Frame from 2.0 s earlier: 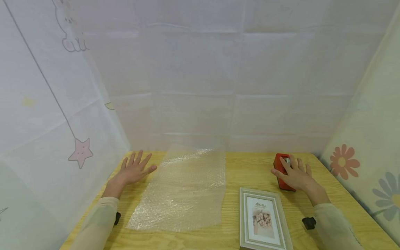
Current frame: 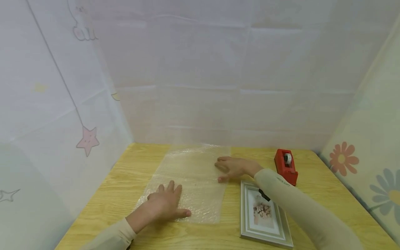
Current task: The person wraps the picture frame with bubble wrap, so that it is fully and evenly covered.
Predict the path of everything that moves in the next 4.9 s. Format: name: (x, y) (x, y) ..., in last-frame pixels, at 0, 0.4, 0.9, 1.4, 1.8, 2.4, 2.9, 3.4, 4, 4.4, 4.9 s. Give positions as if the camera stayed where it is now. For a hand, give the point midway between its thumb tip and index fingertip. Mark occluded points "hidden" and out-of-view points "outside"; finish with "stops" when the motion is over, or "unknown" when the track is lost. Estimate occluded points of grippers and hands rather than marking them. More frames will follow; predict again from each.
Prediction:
clear bubble wrap sheet: hidden (196, 182) (201, 179) (207, 178) (209, 180) (216, 186) (220, 187) (211, 184) stops
beige picture frame: (264, 214) (264, 214) (264, 214) (264, 214) (264, 214) (264, 214) (264, 214) (264, 214) (274, 225) stops

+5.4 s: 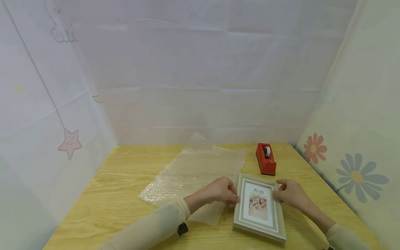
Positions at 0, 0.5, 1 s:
beige picture frame: (259, 205) (248, 194) (228, 176)
left hand: (233, 200) (222, 190) (205, 176)
right hand: (270, 187) (259, 176) (241, 160)

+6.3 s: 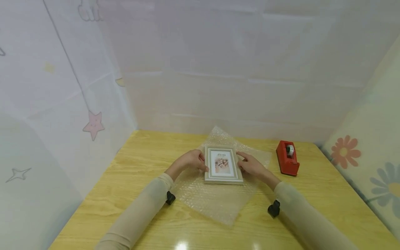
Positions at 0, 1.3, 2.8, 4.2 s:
clear bubble wrap sheet: (219, 186) (219, 186) (220, 175) (218, 170)

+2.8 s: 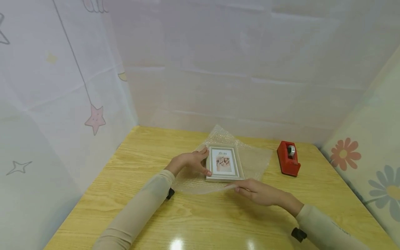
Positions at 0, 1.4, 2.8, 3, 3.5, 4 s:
clear bubble wrap sheet: (223, 174) (220, 168) (220, 165) stops
left hand: (205, 161) (206, 149) (209, 158) (218, 165) (220, 172) (219, 172)
right hand: (225, 189) (224, 162) (221, 164) (221, 162) (222, 158) (222, 150)

